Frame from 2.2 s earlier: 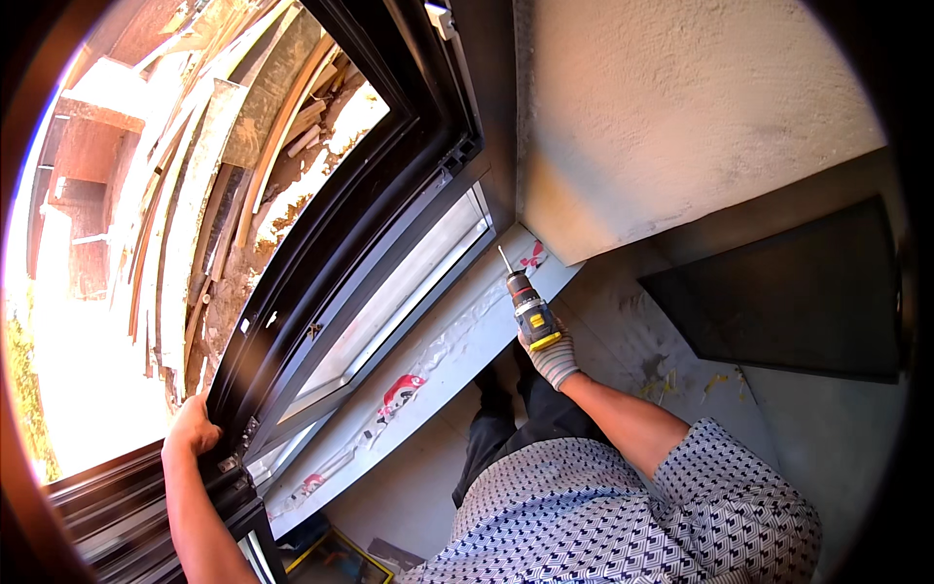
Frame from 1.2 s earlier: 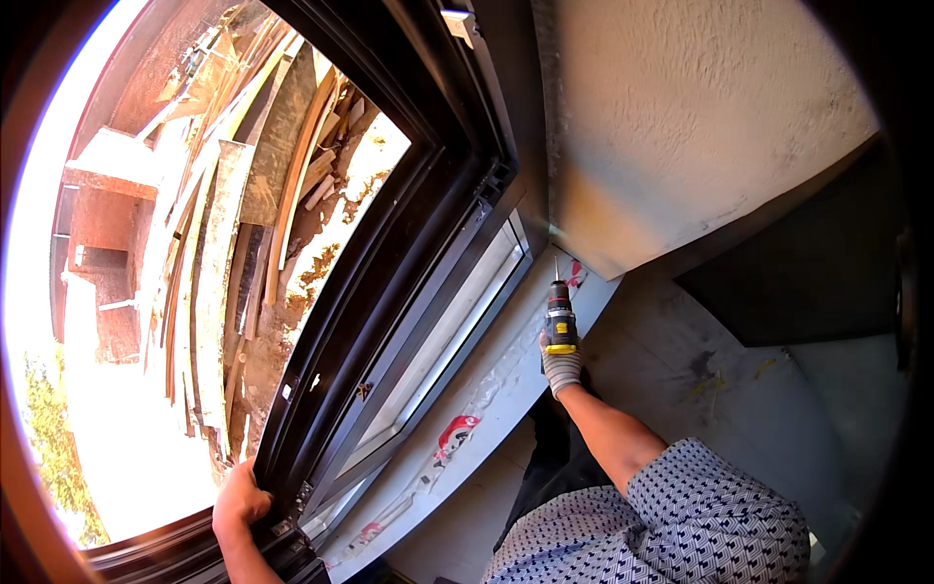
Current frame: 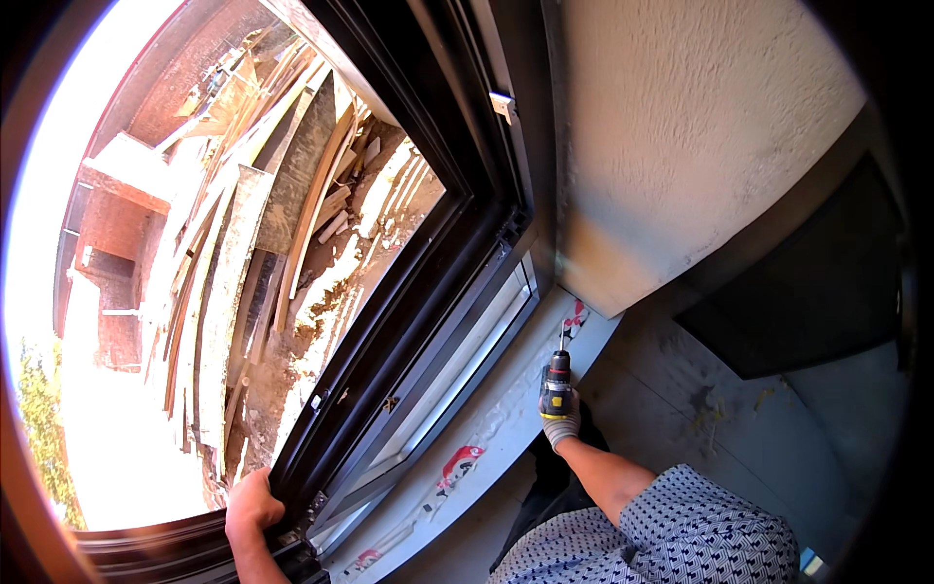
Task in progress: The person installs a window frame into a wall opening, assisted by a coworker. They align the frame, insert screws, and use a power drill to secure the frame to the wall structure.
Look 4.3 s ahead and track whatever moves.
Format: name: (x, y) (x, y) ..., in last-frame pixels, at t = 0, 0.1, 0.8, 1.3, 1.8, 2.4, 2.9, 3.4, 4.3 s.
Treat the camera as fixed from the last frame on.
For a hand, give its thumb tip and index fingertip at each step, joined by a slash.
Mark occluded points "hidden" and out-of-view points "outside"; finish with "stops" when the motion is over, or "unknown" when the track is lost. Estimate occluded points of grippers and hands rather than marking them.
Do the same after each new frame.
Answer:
left hand: (276, 502)/(277, 485) (275, 502)/(277, 485) (276, 503)/(278, 485) (283, 496)/(284, 480) (282, 494)/(285, 475) (293, 480)/(290, 465) (299, 448)/(294, 434) (302, 452)/(292, 436) (265, 481)/(268, 468)
right hand: (572, 388)/(565, 384) (573, 387)/(565, 383) (569, 382)/(563, 372) (556, 408)/(561, 399) (491, 413)/(482, 404) (414, 379)/(391, 372) (415, 366)/(414, 360) (411, 366)/(413, 357) (394, 320)/(390, 311)

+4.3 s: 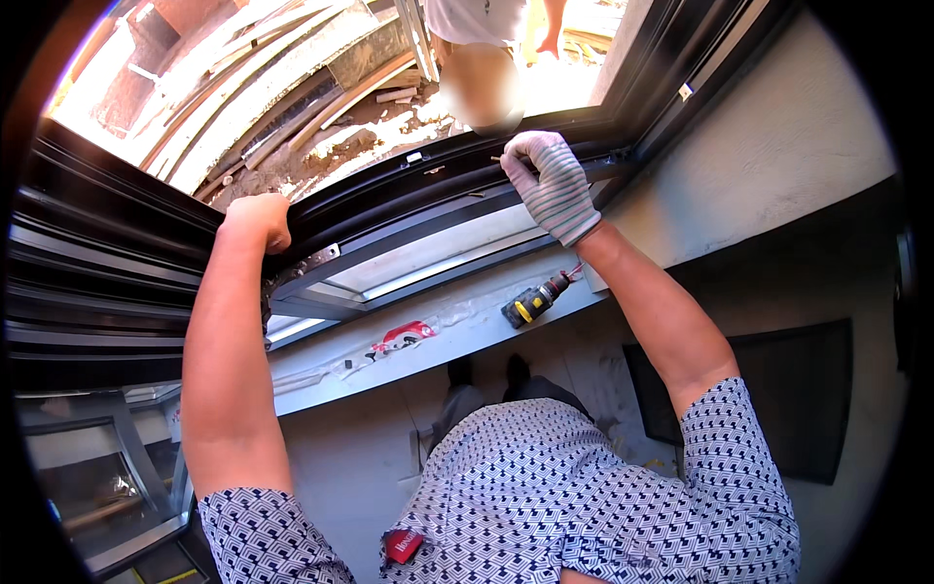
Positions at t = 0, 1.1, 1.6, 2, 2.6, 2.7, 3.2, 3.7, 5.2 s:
left hand: (264, 241)/(270, 233) (313, 226)/(313, 196) (434, 343)/(417, 328) (529, 438)/(512, 433) (537, 485)/(526, 486) (534, 492)/(526, 493) (529, 496)/(520, 496) (535, 493)/(522, 494) (523, 362)/(509, 363)
right hand: (507, 161)/(512, 153) (532, 102)/(541, 97) (531, 117)/(536, 115) (511, 117)/(519, 115) (506, 115)/(511, 119) stops

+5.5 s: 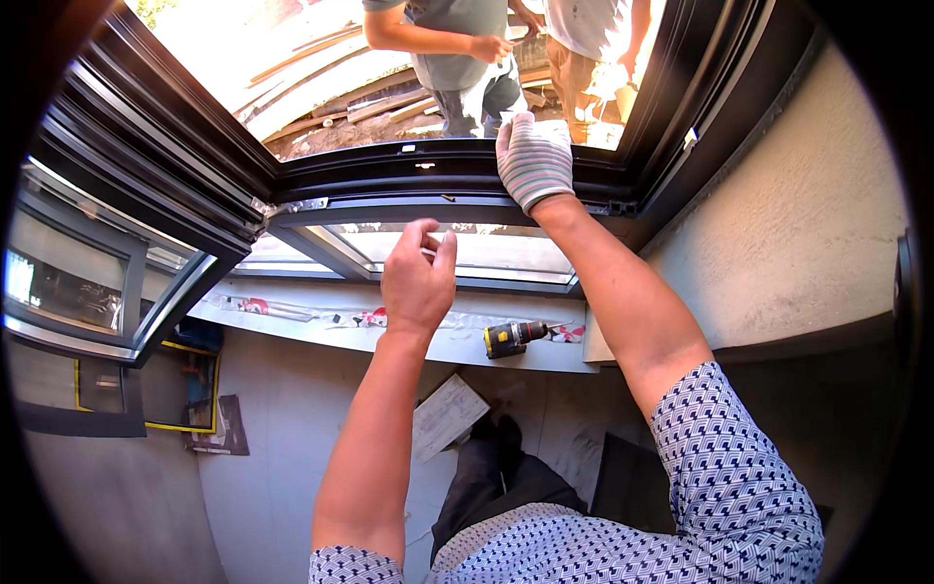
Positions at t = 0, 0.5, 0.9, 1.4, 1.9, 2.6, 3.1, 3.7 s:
small brass-colored screw: (448, 197) hidden hidden hidden (399, 226) (378, 158) hidden hidden
left hand: (452, 236)/(436, 229) (459, 193)/(437, 201) (444, 198)/(436, 199) (447, 196)/(435, 196) (398, 228)/(403, 225) (375, 156)/(384, 164) (413, 134)/(409, 139) (431, 156)/(425, 168)
right hand: (507, 126)/(519, 128) (510, 125)/(520, 127) (509, 118)/(521, 126) (505, 117)/(518, 125) (512, 119)/(525, 127) (535, 112)/(545, 110) (557, 159)/(565, 159) (561, 184)/(567, 183)

